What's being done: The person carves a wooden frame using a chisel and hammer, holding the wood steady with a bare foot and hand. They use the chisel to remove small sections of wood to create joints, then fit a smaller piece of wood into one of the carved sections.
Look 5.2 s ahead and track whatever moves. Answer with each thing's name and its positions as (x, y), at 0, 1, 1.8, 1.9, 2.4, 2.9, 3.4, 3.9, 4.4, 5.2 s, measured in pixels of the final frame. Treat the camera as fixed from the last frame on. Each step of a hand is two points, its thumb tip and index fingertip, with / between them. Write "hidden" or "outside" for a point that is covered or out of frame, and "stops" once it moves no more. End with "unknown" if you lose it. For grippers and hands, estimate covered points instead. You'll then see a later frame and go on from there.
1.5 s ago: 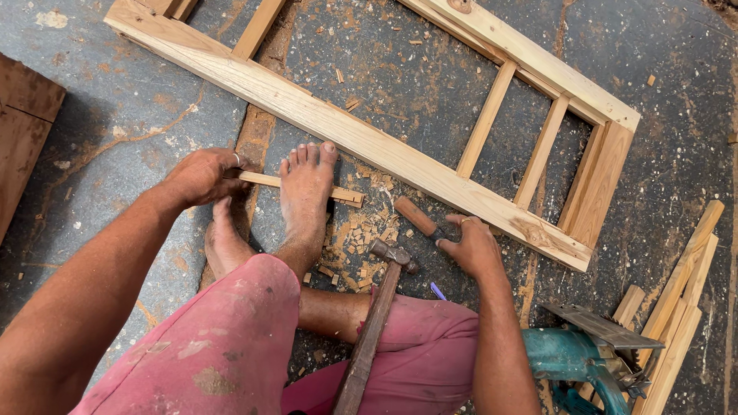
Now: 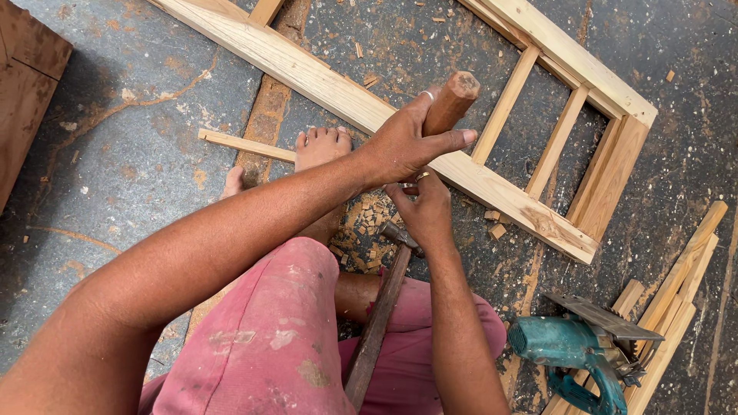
wooden-handled chisel: (436, 129) (430, 145) hidden hidden hidden (429, 134) (425, 136) (429, 132) (424, 135) (417, 141)
left hand: (472, 143)/(458, 122) (452, 180)/(440, 158) (435, 182)/(444, 140) (427, 178)/(436, 143) (425, 172)/(431, 128) (456, 161)/(442, 141) (448, 162)/(438, 138) (449, 160)/(443, 136) (441, 173)/(447, 138) (428, 176)/(425, 150)
right hand: (387, 188)/(404, 176) (388, 183)/(390, 177) (371, 85)/(397, 95) (382, 77)/(402, 86) (376, 78)/(399, 91) (400, 177)/(406, 172) (392, 170)/(399, 169) (400, 169)/(405, 168) (417, 56)/(426, 50) (447, 33)/(444, 44)

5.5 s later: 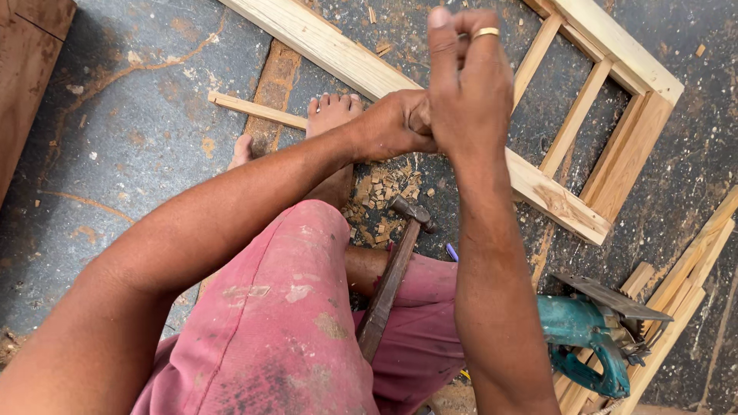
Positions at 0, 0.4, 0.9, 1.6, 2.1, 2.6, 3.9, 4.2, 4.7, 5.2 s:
wooden-handled chisel: (421, 118) (442, 104) (448, 111) (427, 88) (428, 88) (454, 110) (459, 114) (458, 123) (447, 119) (451, 121)
short thin wooden strip: (295, 121) (295, 121) (295, 121) (298, 127) (316, 132) (309, 124) stops
left hand: (443, 153)/(443, 124) (471, 133)/(464, 110) (469, 140)/(464, 119) (463, 111)/(450, 91) (465, 114)/(451, 93) (477, 141)/(467, 122) (474, 145)/(472, 119) (465, 157)/(475, 126) (460, 156)/(463, 130) (457, 159)/(467, 123)
right hand: (441, 27)/(446, 44) (457, 135)/(458, 124) (403, 156)/(409, 154) (365, 173)/(375, 143) (381, 172)/(386, 153) (417, 168)/(426, 148) (419, 157)/(422, 152) (550, 84)/(542, 65) (434, 53)/(441, 42) (419, 42)/(447, 55)

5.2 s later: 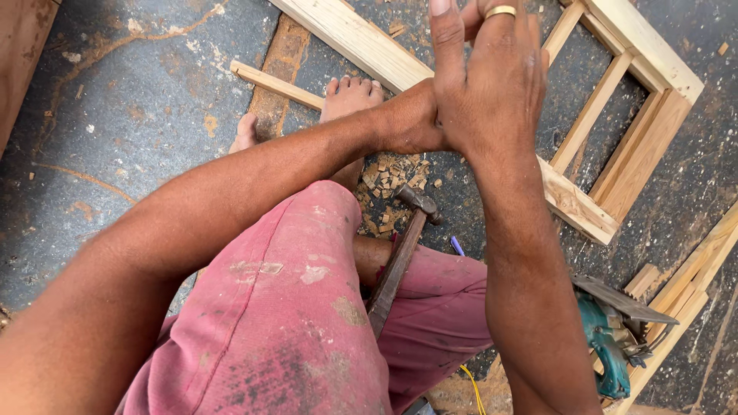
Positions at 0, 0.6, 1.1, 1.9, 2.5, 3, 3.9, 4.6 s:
wooden-handled chisel: (465, 101) (471, 104) (480, 105) (468, 105) (459, 105) (458, 115) hidden (460, 128)
left hand: (469, 142)/(482, 104) (482, 136)/(489, 107) (487, 140)/(489, 110) (479, 144)/(496, 104) (471, 142)/(485, 107) (466, 148)/(474, 119) (469, 137)/(480, 105) (432, 33)/(425, 23)
right hand: (441, 9)/(470, 25) (573, 2)/(542, 15) (654, 43)/(601, 16) (475, 7)/(480, 31) outside/(499, 19) (524, 16)/(513, 40) outside/(484, 10) (446, 141)/(448, 131)

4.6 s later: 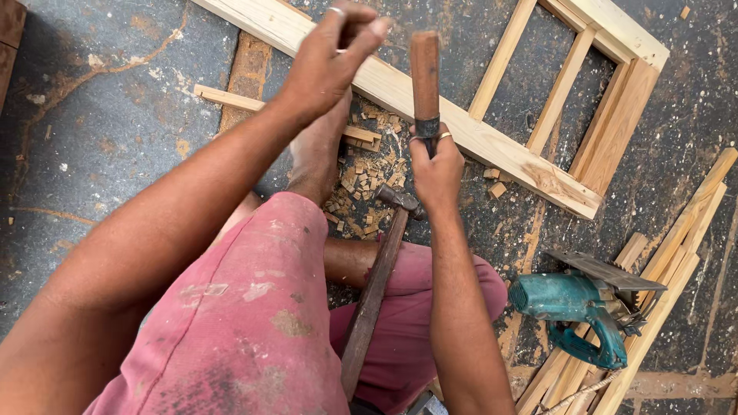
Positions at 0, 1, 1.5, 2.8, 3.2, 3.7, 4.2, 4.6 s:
wooden-handled chisel: (427, 121) (407, 121) (397, 124) (417, 97) stops
short thin wooden strip: (286, 114) (312, 126) (314, 131) (281, 108) stops
left hand: (380, 32)/(375, 22) (285, 141)/(279, 114) (282, 140)/(268, 124) (448, 124)/(432, 102) (442, 129)/(433, 106) (441, 129)/(431, 109) (436, 130)/(428, 109) (436, 141)/(425, 122)
right hand: (414, 136)/(416, 126) (393, 139)/(396, 135) (386, 144)/(391, 137) (392, 139)/(394, 132) (391, 138)/(395, 136) (389, 137)/(392, 134) (406, 131)/(409, 109) (298, 88)/(333, 58)

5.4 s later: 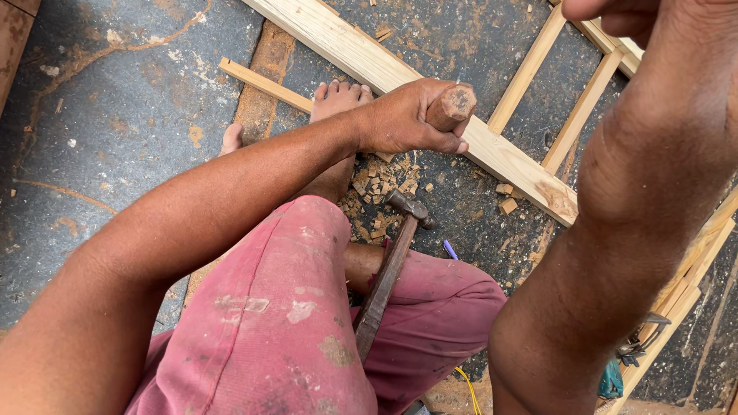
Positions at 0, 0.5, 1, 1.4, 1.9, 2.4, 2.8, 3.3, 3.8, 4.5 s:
wooden-handled chisel: (445, 112) (437, 109) (436, 108) (436, 108) (447, 110) (431, 118) (436, 125) (452, 108) (489, 150) (490, 166)
short thin wooden strip: (307, 105) (307, 105) (307, 105) (307, 105) (307, 105) (307, 105) (307, 105) (307, 105) (336, 123) (326, 121)
left hand: (465, 152)/(452, 133) (460, 145)/(447, 130) (463, 141)/(451, 126) (460, 141)/(449, 126) (463, 146)/(455, 128) (453, 149)/(463, 127) (456, 154)/(470, 120) (477, 51)/(469, 35) (290, 116)/(306, 94) (272, 117)/(283, 97)
right hand: (614, 44)/(594, 59) (632, 44)/(604, 60) (627, 49)/(600, 67) (624, 49)/(596, 69) (455, 9)/(467, 38) outside/(454, 27) outside/(459, 37) (429, 148)/(431, 131) (461, 175)/(467, 154) (458, 174)/(461, 158)

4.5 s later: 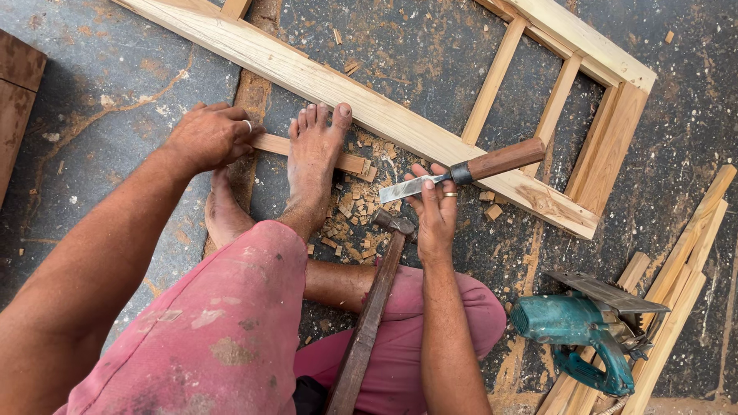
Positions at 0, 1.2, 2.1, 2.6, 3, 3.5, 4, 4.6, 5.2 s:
wooden-handled chisel: (461, 173) (421, 163) (410, 152) (401, 163) (400, 163) (412, 142) (406, 143) (429, 150) (453, 175)
ball-peen hammer: (371, 311) (371, 311) (369, 310) (490, 307) (468, 270) (474, 284) (466, 256) (484, 294) (497, 294)
short thin wooden strip: (297, 150) (252, 148) stops
left hand: (249, 152)/(258, 132) (433, 176)/(451, 147) (429, 181)/(426, 155) (411, 198)/(413, 175) (412, 202)/(414, 181) (425, 177)/(427, 153) (420, 181)/(431, 152) (438, 183)/(444, 153) (449, 206)/(460, 178)
right hand: (430, 185)/(433, 168) (387, 187)/(402, 180) (352, 318)/(393, 282) (453, 338)/(497, 293) (461, 315)/(502, 266) (454, 315)/(497, 274) (458, 302)/(503, 259) (465, 320)/(502, 285) (483, 317)/(518, 281)

